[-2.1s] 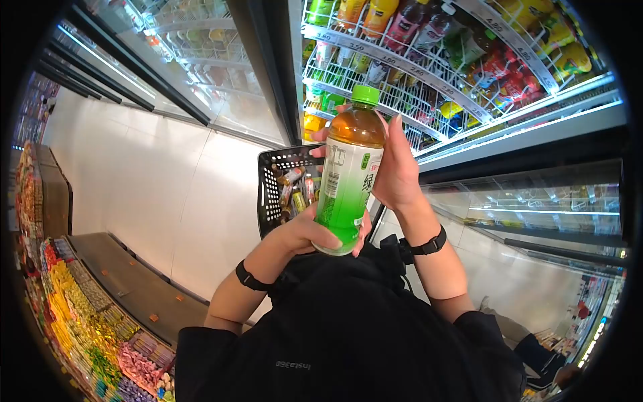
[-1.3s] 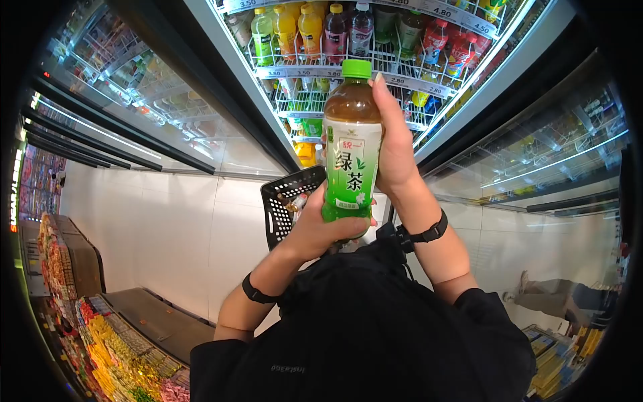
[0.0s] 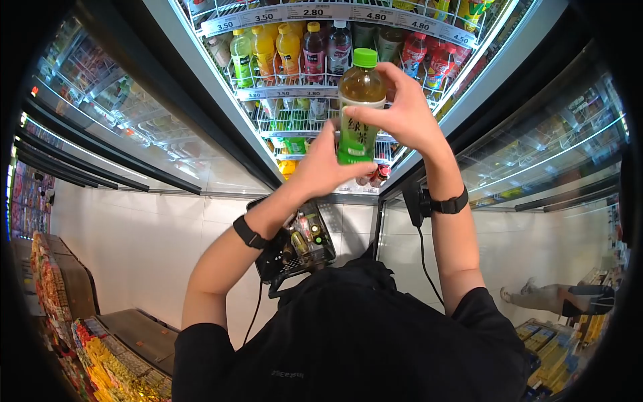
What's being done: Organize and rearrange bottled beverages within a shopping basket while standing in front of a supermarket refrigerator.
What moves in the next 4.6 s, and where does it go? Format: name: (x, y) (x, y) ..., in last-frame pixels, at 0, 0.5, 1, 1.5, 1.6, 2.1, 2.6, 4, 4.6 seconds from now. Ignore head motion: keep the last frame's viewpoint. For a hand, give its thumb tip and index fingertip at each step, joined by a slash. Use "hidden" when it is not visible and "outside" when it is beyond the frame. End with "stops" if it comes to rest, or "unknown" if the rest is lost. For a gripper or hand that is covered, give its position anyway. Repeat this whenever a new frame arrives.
green tea bottle with green cap: (360, 113) (376, 51) (367, 55) (369, 68) (366, 71) (363, 59) (361, 50) hidden hidden
left hand: (371, 167)/(352, 129) (374, 60)/(368, 38) (367, 62)/(357, 41) (367, 72)/(360, 52) (364, 76)/(360, 54) (366, 63)/(362, 37) (370, 63)/(369, 58) (266, 274)/(268, 277) (281, 258)/(281, 260)
right hand: (354, 111)/(364, 73) (375, 56)/(387, 30) (371, 61)/(376, 33) (375, 74)/(376, 47) (371, 76)/(371, 50) (367, 46)/(364, 26) (366, 35)/(365, 27) (321, 251)/(325, 250) (320, 238)/(323, 239)

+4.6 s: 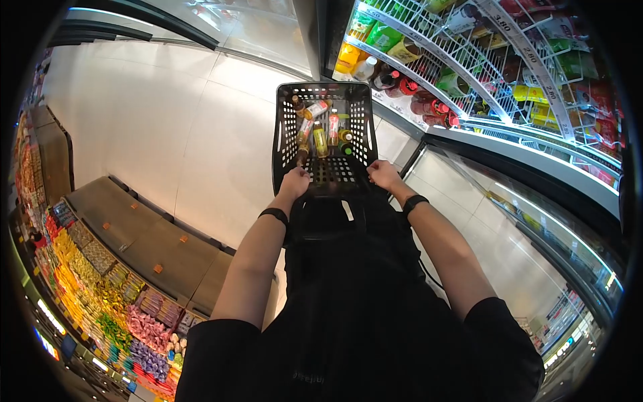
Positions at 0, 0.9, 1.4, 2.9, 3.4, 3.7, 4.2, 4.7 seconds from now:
green tea bottle with green cap: (347, 150) (347, 147) (343, 153) (544, 293) (548, 297) (549, 288) (560, 264) (622, 182)
left hand: (308, 175)/(305, 176) (336, 155)/(333, 154) (328, 161)/(322, 149) (518, 319)/(519, 315) (489, 374)/(513, 326) (491, 363)/(511, 326) (509, 346)/(526, 310) (587, 209)/(617, 158)
right hand: (367, 170)/(368, 172) (343, 147)/(349, 156) (342, 156)/(342, 165) unknown

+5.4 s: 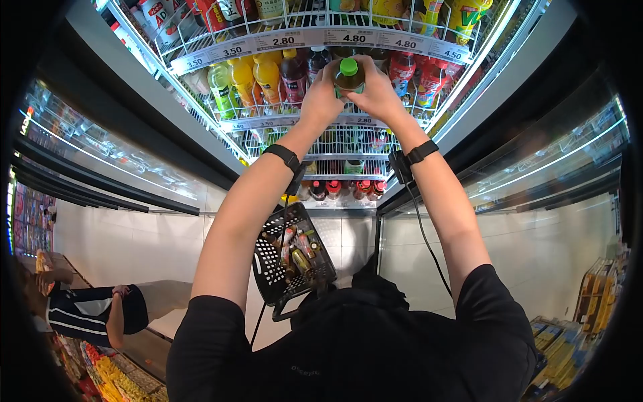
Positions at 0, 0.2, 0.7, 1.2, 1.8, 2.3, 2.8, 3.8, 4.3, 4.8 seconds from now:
yellow-label jasmine tea bottle with white cap: (300, 260) (300, 260) (300, 260) (300, 260) (300, 260) (300, 260) (300, 260) (300, 257) (298, 259) (265, 252)
left hand: (347, 94)/(338, 62) (346, 96)/(330, 66) (346, 95)/(355, 95) (311, 157)/(311, 147) (278, 285)/(280, 286) (301, 274)/(302, 276) (287, 263)/(287, 266) (303, 267)/(300, 263) (299, 272)/(302, 270) (247, 245)/(255, 247)
right hand: (343, 91)/(353, 58) (344, 91)/(349, 60) (349, 76)/(357, 45) (349, 91)/(359, 68) (310, 280)/(314, 275) (295, 268)/(301, 269) (296, 256)/(299, 259) (304, 264)/(308, 263) (297, 266)/(309, 266) (267, 259)/(268, 264)

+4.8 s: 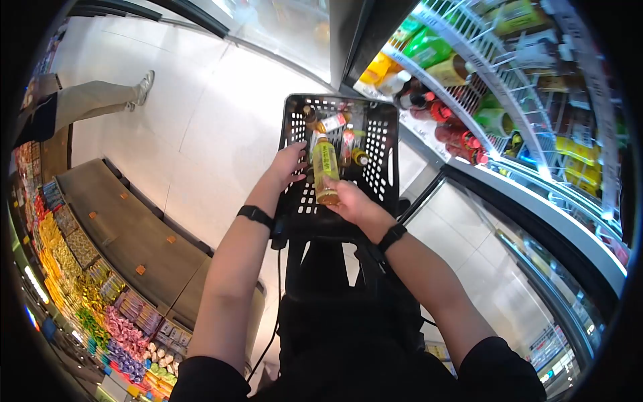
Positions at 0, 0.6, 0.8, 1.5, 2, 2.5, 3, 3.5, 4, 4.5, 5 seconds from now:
yellow-label jasmine tea bottle with white cap: (325, 168) outside hidden hidden hidden hidden hidden hidden hidden hidden hidden
right hand: (324, 181)/(319, 186) outside/(442, 398) unknown

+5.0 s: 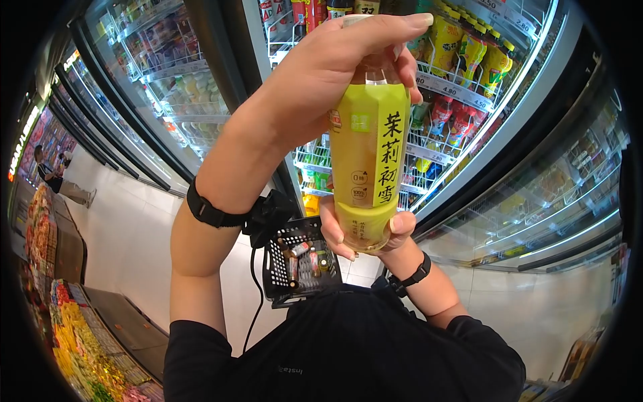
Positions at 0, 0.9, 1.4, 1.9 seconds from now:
yellow-label jasmine tea bottle with white cap: (369, 143) (260, 176) (260, 179) (260, 188)
left hand: (413, 21)/(413, 65) (217, 86)/(217, 109) (229, 94)/(229, 113) (243, 104)/(241, 124)
right hand: (399, 223)/(323, 191) (274, 254)/(262, 191) (267, 251)/(266, 193) (266, 250)/(264, 201)

